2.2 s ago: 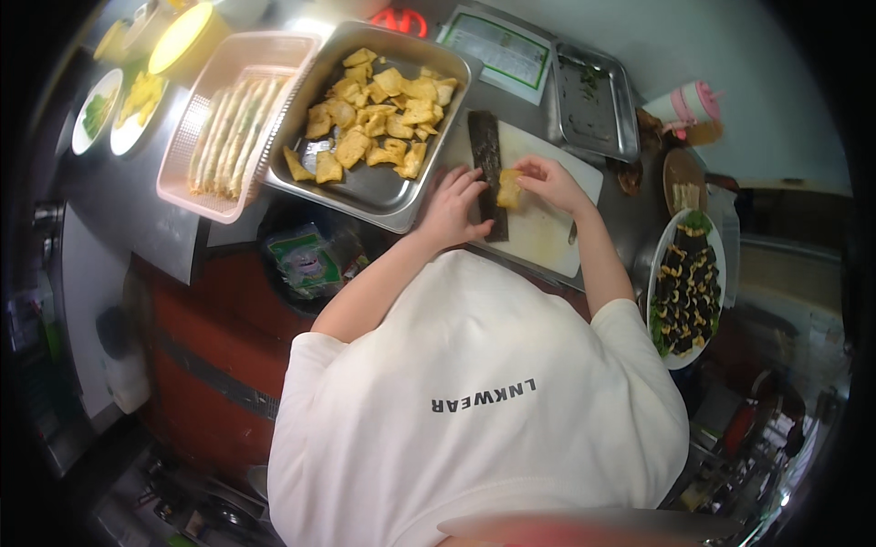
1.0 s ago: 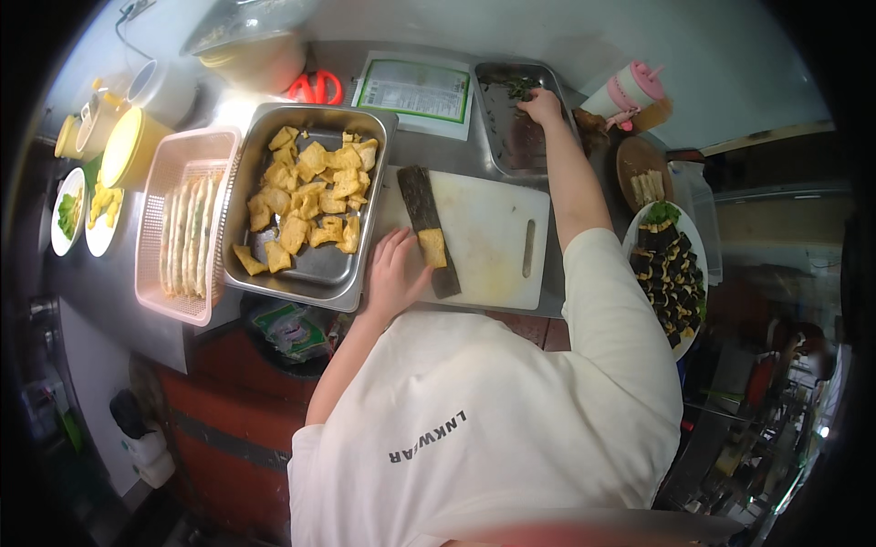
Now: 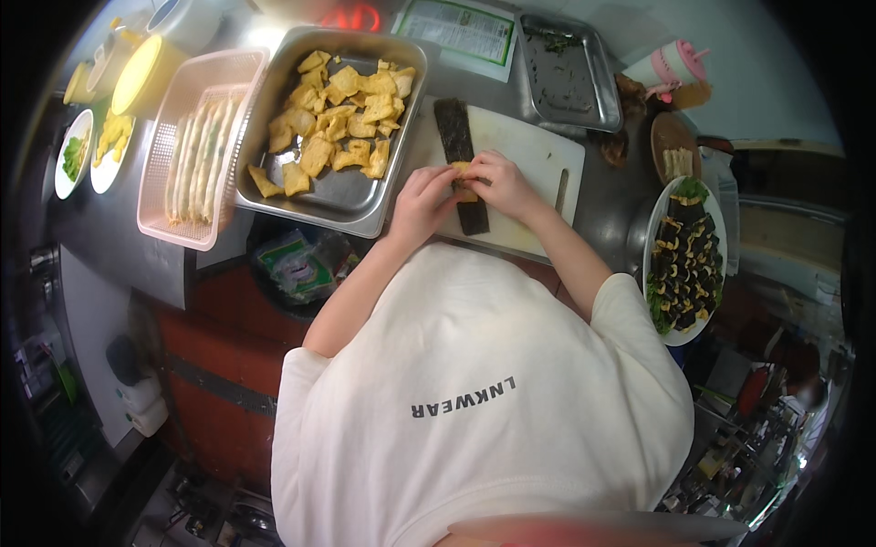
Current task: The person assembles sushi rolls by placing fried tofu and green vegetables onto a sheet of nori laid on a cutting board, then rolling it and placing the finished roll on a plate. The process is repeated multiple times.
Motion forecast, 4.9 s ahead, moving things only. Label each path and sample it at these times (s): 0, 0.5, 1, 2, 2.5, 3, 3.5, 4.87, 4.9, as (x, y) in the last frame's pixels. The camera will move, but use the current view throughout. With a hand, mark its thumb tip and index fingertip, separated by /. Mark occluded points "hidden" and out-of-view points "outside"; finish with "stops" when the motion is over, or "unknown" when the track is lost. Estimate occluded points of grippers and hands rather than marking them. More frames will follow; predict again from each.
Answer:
left hand: (458, 195)/(456, 170) (454, 194)/(460, 185) (461, 201)/(462, 188) (462, 179)/(463, 167) (455, 176)/(456, 162) (454, 169)/(456, 157) (453, 164)/(455, 148) (453, 152)/(458, 147) (453, 151)/(458, 146)
right hand: (469, 183)/(466, 176) (484, 196)/(478, 182) (478, 205)/(477, 196) (477, 189)/(473, 175) (472, 176)/(467, 159) (469, 166)/(463, 148) (471, 156)/(465, 142) stops

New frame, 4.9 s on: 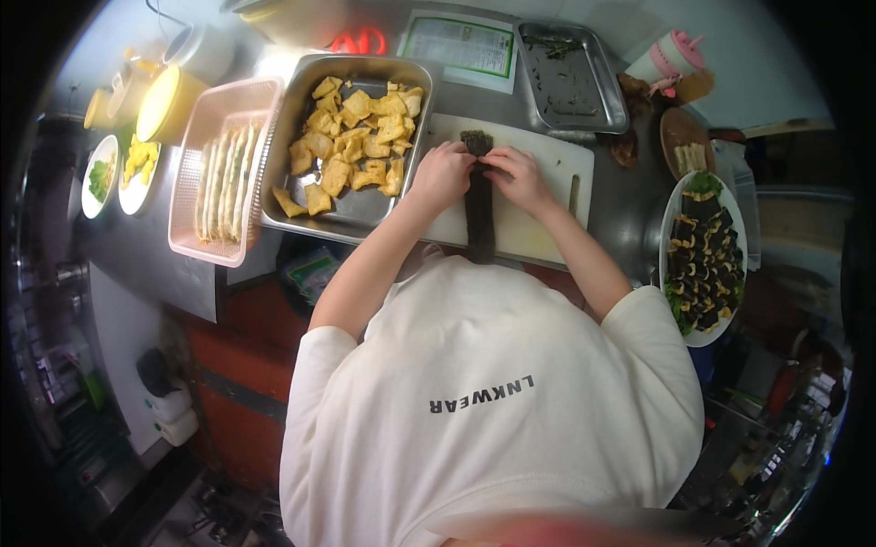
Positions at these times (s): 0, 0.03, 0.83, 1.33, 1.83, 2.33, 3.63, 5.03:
nori strip: (479, 160) (479, 159) (478, 136) (498, 148) (639, 196) (740, 295) hidden hidden
left hand: (466, 167)/(471, 161) (466, 166)/(470, 160) (468, 155)/(470, 148) (487, 158)/(492, 140) (485, 202)/(487, 180) (479, 203)/(480, 185) (484, 208)/(485, 177) (491, 229)/(476, 160)
right hand: (485, 173)/(480, 158) (484, 171)/(479, 157) (486, 140)/(481, 128) (515, 152)/(503, 148) (637, 207)/(641, 196) (741, 298)/(745, 296) (476, 99)/(469, 92) (498, 199)/(501, 194)

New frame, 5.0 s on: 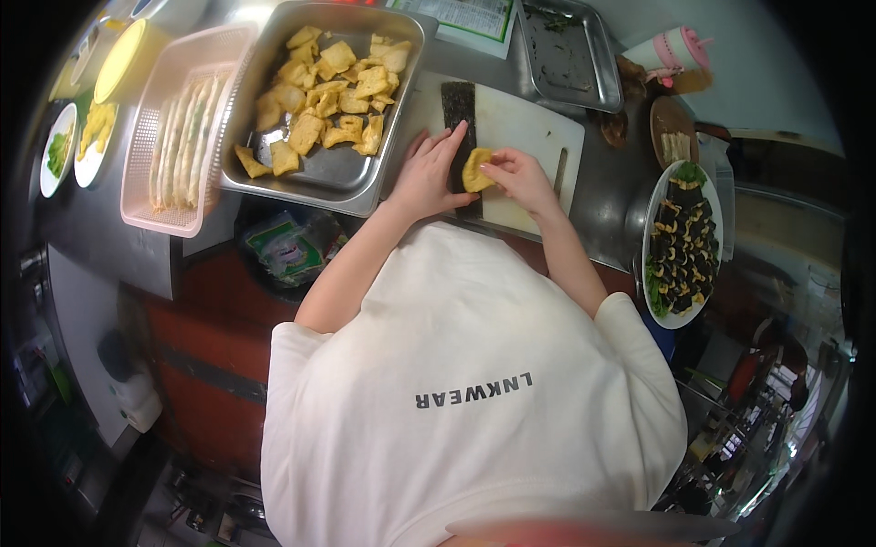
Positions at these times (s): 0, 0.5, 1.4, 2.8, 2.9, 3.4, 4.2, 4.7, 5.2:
fried tofu piece: (476, 170) (463, 170) (461, 169) (464, 166) (463, 164) (465, 167) (465, 166) (465, 165) (464, 157)
green vegetable sprig: hidden hidden (565, 32) (461, 163) (460, 163) (464, 168) (461, 169) (460, 168) hidden
left hand: (473, 197)/(465, 123) (471, 203)/(464, 134) (463, 187)/(453, 149) (461, 176)/(455, 145) (458, 178)/(460, 160) (453, 178)/(458, 169) (462, 209)/(461, 170) (465, 203)/(461, 170) (453, 176)/(455, 166)
right hand: (482, 166)/(484, 161) (485, 148)/(494, 137) (564, 38)/(566, 36) (474, 166)/(472, 160) (470, 172)/(470, 166) (486, 185)/(483, 167) (476, 208)/(473, 195) (476, 194)/(474, 186) (472, 188)/(467, 173)

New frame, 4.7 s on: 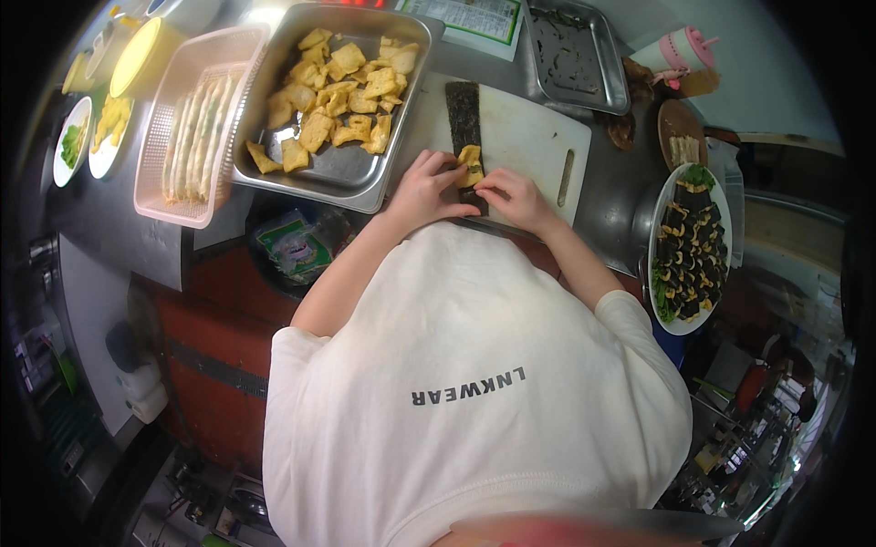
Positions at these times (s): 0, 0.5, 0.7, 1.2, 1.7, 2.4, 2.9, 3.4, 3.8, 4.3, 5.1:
nori strip: (467, 141) (467, 141) (467, 142) (467, 153) (467, 149) (464, 136) (464, 124) (465, 114) (466, 106) (469, 92) (499, 133)
left hand: (470, 203)/(466, 169) (459, 176)/(461, 166) (462, 171)/(460, 159) (459, 162)/(456, 148) (455, 157)/(457, 144) (457, 146)/(460, 135) (455, 138)/(459, 128) (453, 125)/(458, 114) (449, 116)/(454, 107) (453, 106)/(458, 96) (483, 131)/(501, 119)
right hand: (482, 194)/(479, 186) (477, 188)/(472, 173) (477, 181)/(472, 166) (473, 172)/(472, 158) (472, 155)/(468, 140) (468, 146)/(465, 129) (471, 136)/(467, 120) (473, 125)/(467, 111) (471, 119)/(467, 106) (470, 101)/(465, 92) (504, 133)/(497, 123)

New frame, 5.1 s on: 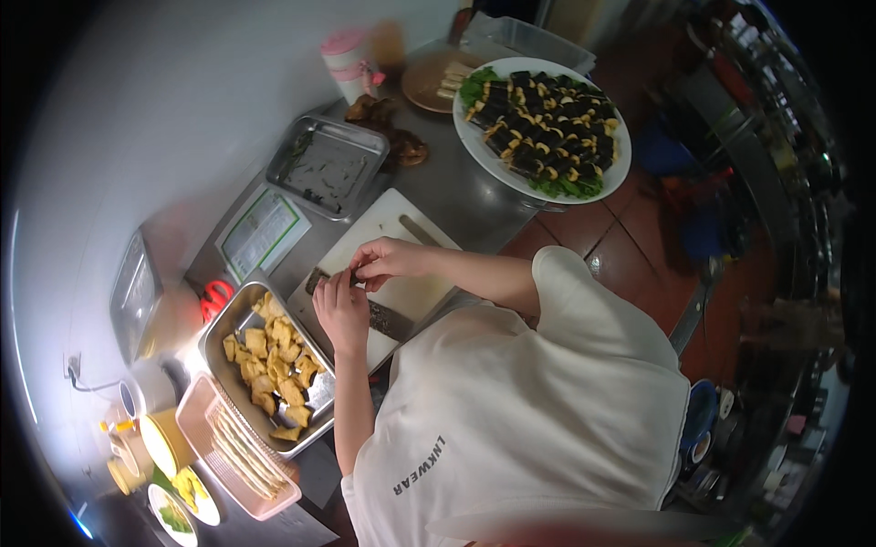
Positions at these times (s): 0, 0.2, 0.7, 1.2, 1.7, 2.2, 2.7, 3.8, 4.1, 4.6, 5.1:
nori strip: (356, 278) (378, 281) (538, 90) hidden hidden hidden hidden hidden hidden hidden hidden
nori strip: (376, 313) (383, 317) (371, 253) (371, 253) (364, 248) (370, 243) (356, 282) (356, 306) (340, 310) stops
left hand: (350, 288)/(346, 270) (377, 295)/(368, 272) (385, 294)/(368, 279) (387, 296)/(357, 277) (378, 320)/(360, 308) (381, 319)/(363, 306) (372, 309)/(366, 305) (380, 309)/(359, 305) (381, 309)/(367, 302) (379, 308)/(368, 297) (381, 307)/(370, 294)
right hand: (357, 274)/(351, 271) (385, 276)/(376, 271) (533, 93)/(530, 84) (508, 71)/(511, 62) (389, 256)/(381, 235) (371, 247)/(367, 225) (349, 273)/(343, 276) (356, 290)/(353, 270) (299, 280)/(287, 263) (270, 341)/(254, 332) (282, 372)/(269, 367)

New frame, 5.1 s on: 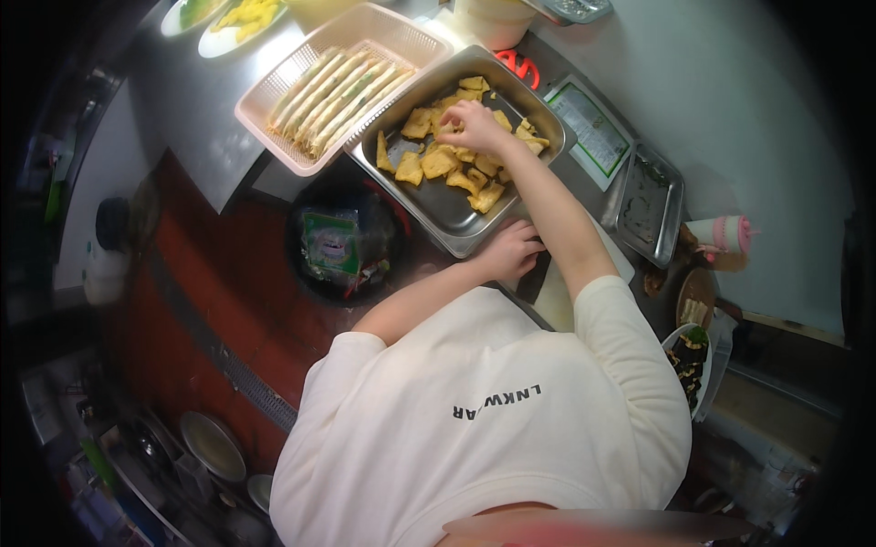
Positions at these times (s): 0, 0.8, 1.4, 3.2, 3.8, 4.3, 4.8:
fried tofu piece: (383, 155) (380, 143) (557, 200) (544, 259) stops
left hand: (531, 261)/(546, 250) (535, 258)/(535, 233) (525, 270)/(541, 246) (520, 281)/(534, 253) (520, 279)/(534, 252) (521, 286)/(535, 253) (518, 287)/(531, 255)
right hand: (446, 143)/(447, 126) (376, 159)/(394, 145) (555, 201)/(554, 190) (620, 204)/(617, 198) (614, 214)/(615, 207) (639, 186)/(643, 183) (635, 174)/(637, 171)

